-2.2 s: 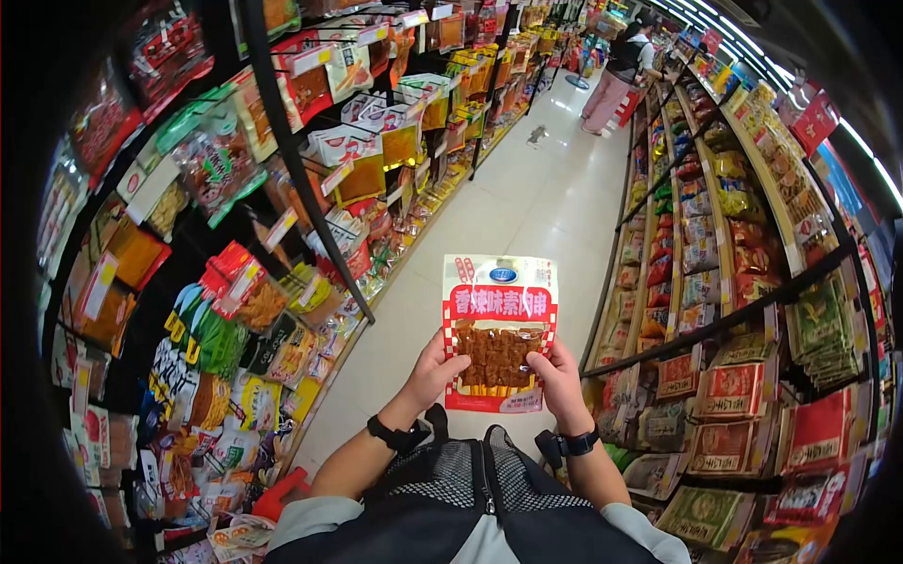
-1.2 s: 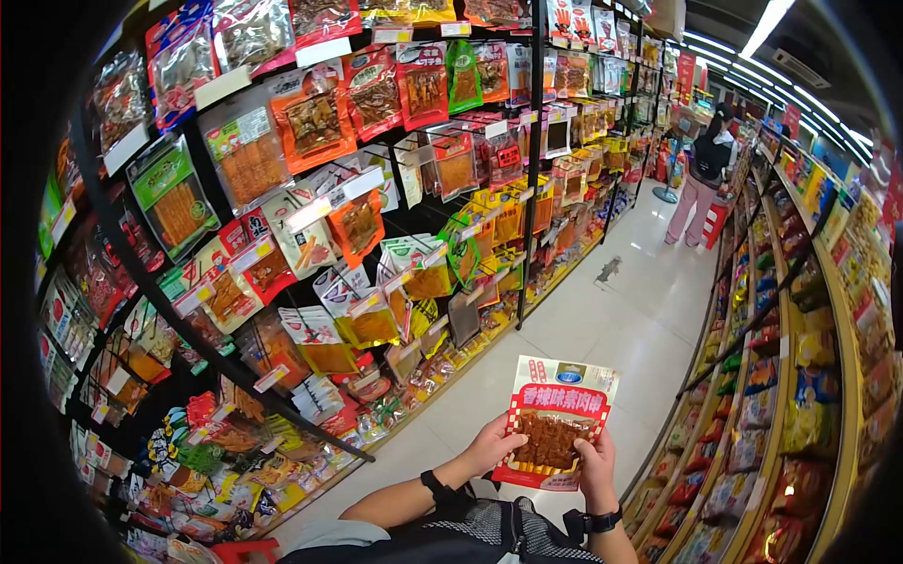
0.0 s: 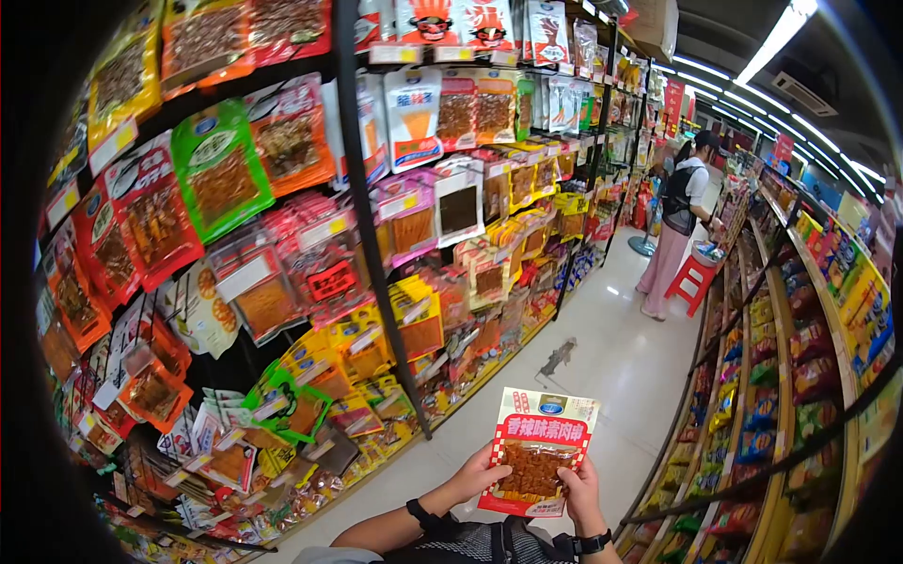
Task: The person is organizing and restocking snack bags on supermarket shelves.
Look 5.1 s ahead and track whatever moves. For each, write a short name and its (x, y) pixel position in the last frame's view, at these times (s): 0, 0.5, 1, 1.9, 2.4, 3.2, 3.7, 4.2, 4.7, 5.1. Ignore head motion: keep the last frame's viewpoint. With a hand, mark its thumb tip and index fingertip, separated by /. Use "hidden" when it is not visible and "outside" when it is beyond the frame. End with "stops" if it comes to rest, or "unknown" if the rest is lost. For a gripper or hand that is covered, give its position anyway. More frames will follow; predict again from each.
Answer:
red and white skewer snack bag: (539, 453) (602, 345) (577, 248) (514, 110) (510, 106) (463, 107) stops
left hand: (510, 467)/(517, 442) (587, 358)/(583, 340) (565, 263)/(559, 251) (512, 115)/(493, 99) (509, 108)/(493, 95) (454, 114)/(441, 111) (490, 118)/(476, 112) (529, 242)/(531, 244) (544, 250)/(546, 254) (530, 210)/(527, 209)
right hand: (561, 470)/(564, 449) (623, 356)/(621, 343) (597, 256)/(592, 246) (527, 109)/(518, 103) (523, 101)/(512, 96) (479, 108)/(473, 109) (534, 127)/(527, 125) (567, 238)/(566, 242) (574, 236)/(574, 240) (558, 200)/(552, 201)

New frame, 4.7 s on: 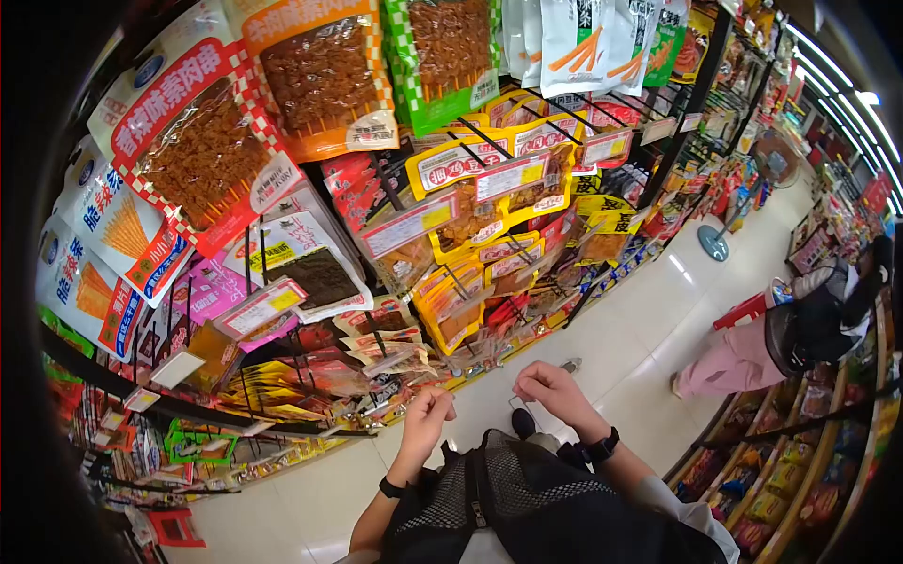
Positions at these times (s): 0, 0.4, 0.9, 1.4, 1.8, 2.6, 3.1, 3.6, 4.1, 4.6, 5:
clear bag of orange sticks with red and black top: (402, 255) (402, 255) (410, 237) (440, 278) (451, 316) (341, 512) outside outside outside hidden hidden
left hand: (447, 397)/(450, 402) (427, 322)/(419, 319) (389, 252)/(382, 246) (407, 287)/(411, 291) (424, 344)/(427, 343) (367, 533)/(359, 518) outside outside outside unknown
right hand: (523, 383)/(521, 386) (510, 299)/(499, 293) (442, 226)/(435, 208) (471, 253)/(468, 250) (496, 305)/(490, 305) (346, 502)/(349, 502) outside outside outside unknown

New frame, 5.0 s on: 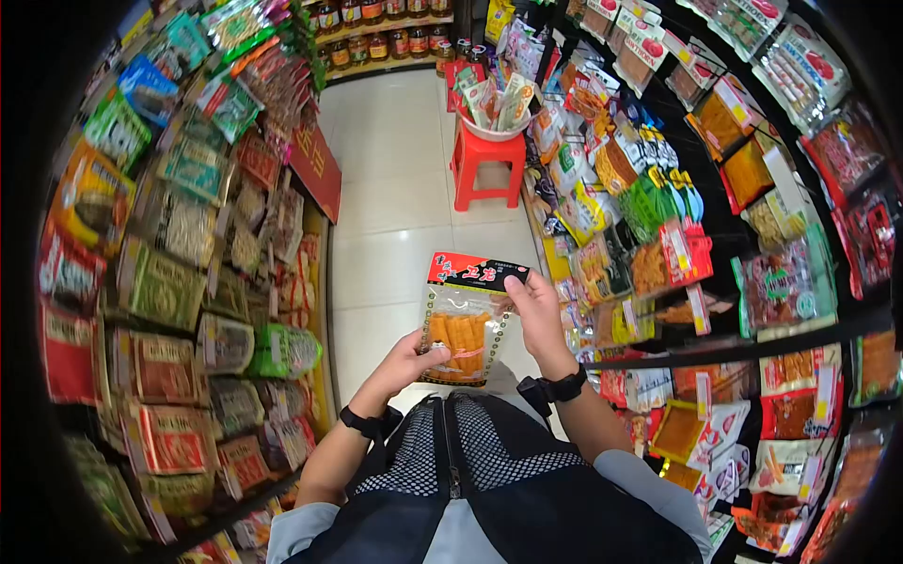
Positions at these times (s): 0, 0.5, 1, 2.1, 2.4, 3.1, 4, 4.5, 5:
clear bag of orange sticks with red and black top: (467, 320) (438, 183) (439, 116) (485, 122) (479, 129) stops
hawthorn strips bag with yellow lettering: hidden hidden hidden hidden hidden (472, 88) (497, 62) (501, 57) (484, 61)
left hand: (449, 349)/(453, 333) (414, 174)/(420, 176) (416, 97)/(425, 99) (477, 98)/(487, 98) (472, 95)/(479, 97) (476, 80)/(486, 82) (502, 53)/(503, 55) (491, 44)/(498, 51) (472, 43)/(481, 49)
right hand: (510, 280)/(501, 277) (462, 131)/(456, 131) (460, 73)/(459, 73) (505, 107)/(504, 103) (495, 119)/(499, 118) (470, 94)/(473, 99) (504, 55)/(504, 57) (522, 44)/(524, 49) (469, 58)/(474, 60)

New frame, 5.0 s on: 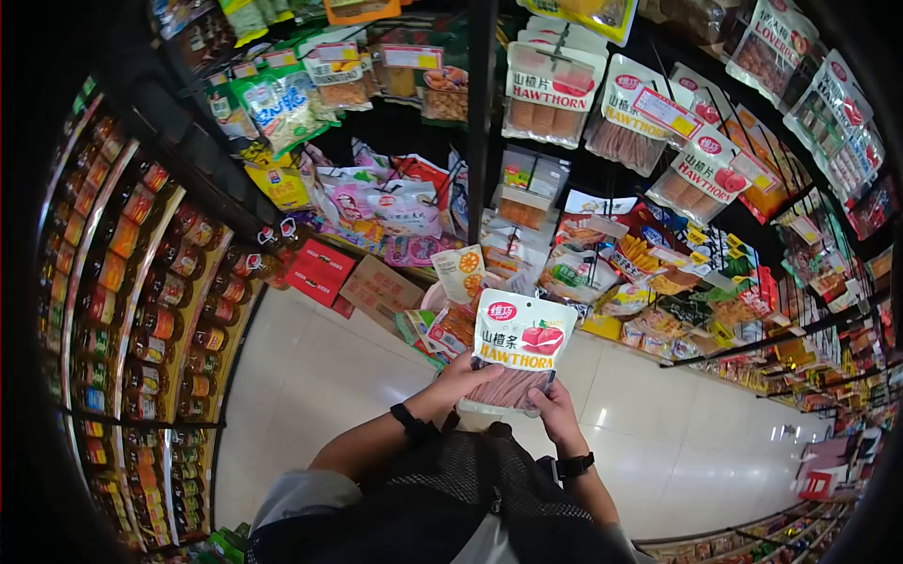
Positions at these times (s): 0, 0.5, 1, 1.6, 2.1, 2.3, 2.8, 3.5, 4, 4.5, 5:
hawthorn strips bag with yellow lettering: (516, 352) (525, 268) (619, 186) (628, 171) (634, 169) (631, 157) (634, 143) stops
hawthorn slices bag with red lettering: (547, 96) (547, 96) (547, 96) (547, 96) (547, 96) (547, 96) (547, 96) (547, 96) (556, 96) (573, 121) (554, 198)
left hand: (500, 368)/(505, 352) (475, 299)/(485, 275) (575, 212)/(581, 196) (604, 203)/(605, 184) (609, 203)/(610, 183) (605, 188)/(603, 175) (574, 203)/(566, 185) (537, 168)/(528, 151) (542, 106)/(501, 88) (551, 130)/(549, 118) (508, 236)/(503, 213)
right hand: (531, 390)/(528, 378) (538, 314)/(535, 310) (634, 227)/(629, 214) (656, 209)/(649, 202) (663, 208)/(655, 200) (661, 192)/(653, 185) (640, 232)/(644, 221) (594, 184)/(592, 172) (582, 133)/(604, 115) (600, 143)/(601, 131) (587, 241)/(588, 225)

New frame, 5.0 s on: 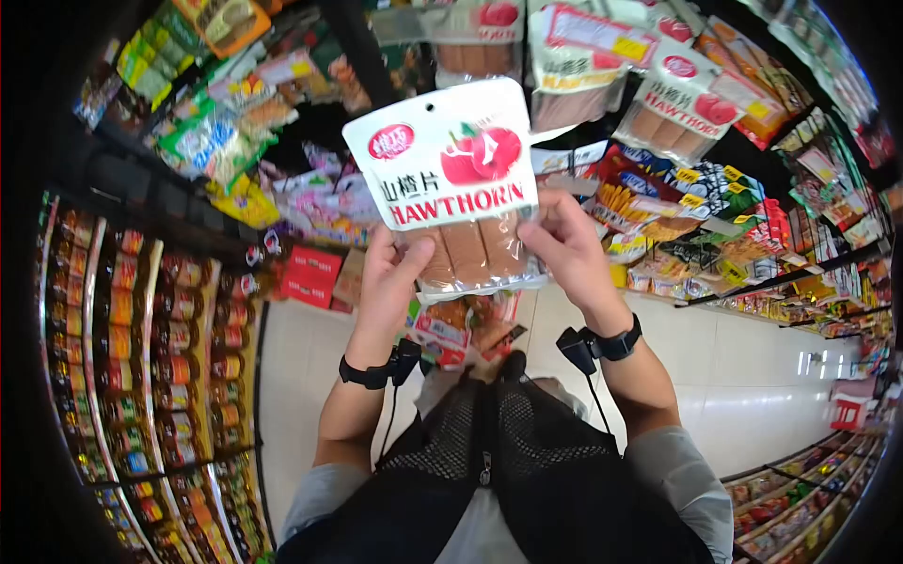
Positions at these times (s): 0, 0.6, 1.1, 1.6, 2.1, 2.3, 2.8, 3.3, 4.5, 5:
hawthorn slices bag with red lettering: (454, 195) (461, 314) (450, 304) (441, 299) stops
clear snack bag with green edges: hidden hidden hidden (407, 324) (404, 319) (399, 311) (391, 305) (404, 292) (641, 439) (711, 451)
left hand: (426, 244)/(419, 214) (430, 307)/(435, 296) (413, 297)/(414, 283) (398, 316)/(403, 309) (384, 312)/(390, 312) (379, 294)/(386, 294) (366, 266)/(373, 266) (386, 299)/(403, 288) (612, 443)/(612, 429) (698, 443)/(694, 437)
right hand: (522, 230)/(522, 208) (469, 323)/(470, 313) (460, 327)/(472, 325) (414, 352)/(426, 344) (422, 347)/(424, 344) (417, 336)/(419, 330) (409, 315)/(414, 314) (434, 274)/(435, 267) (654, 462)/(652, 455) (711, 475)/(709, 470)

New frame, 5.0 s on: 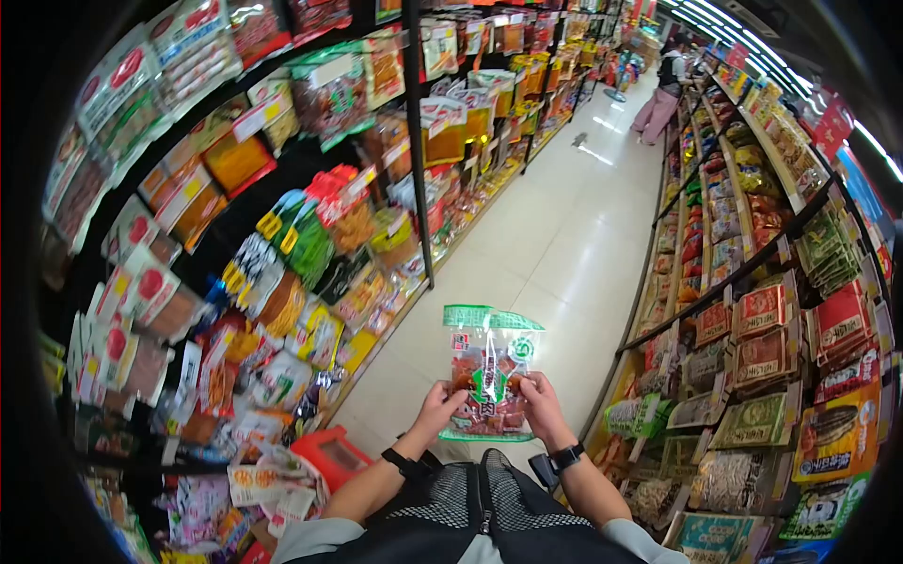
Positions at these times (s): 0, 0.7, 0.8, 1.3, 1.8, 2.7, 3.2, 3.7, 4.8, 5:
clear snack bag with green edges: (490, 374) (550, 216) (553, 203) (591, 142) (611, 123) (619, 83) (631, 81) (629, 68) (612, 81) (609, 84)
left hand: (464, 392)/(461, 389) (527, 225)/(522, 225) (533, 208)/(529, 209) (578, 144)/(573, 145) (599, 119)/(598, 122) (611, 79)/(609, 82) (624, 77)/(623, 79) (623, 65)/(623, 68) (617, 86)/(616, 89) (616, 89)/(613, 92)
right hand: (523, 381)/(519, 378) (578, 226)/(575, 229) (580, 214)/(578, 216) (611, 152)/(608, 154) (626, 133)/(626, 135) (630, 90)/(630, 91) (641, 88)/(640, 88) (639, 72)/(639, 73) (613, 75)/(607, 75) (609, 78)/(604, 78)

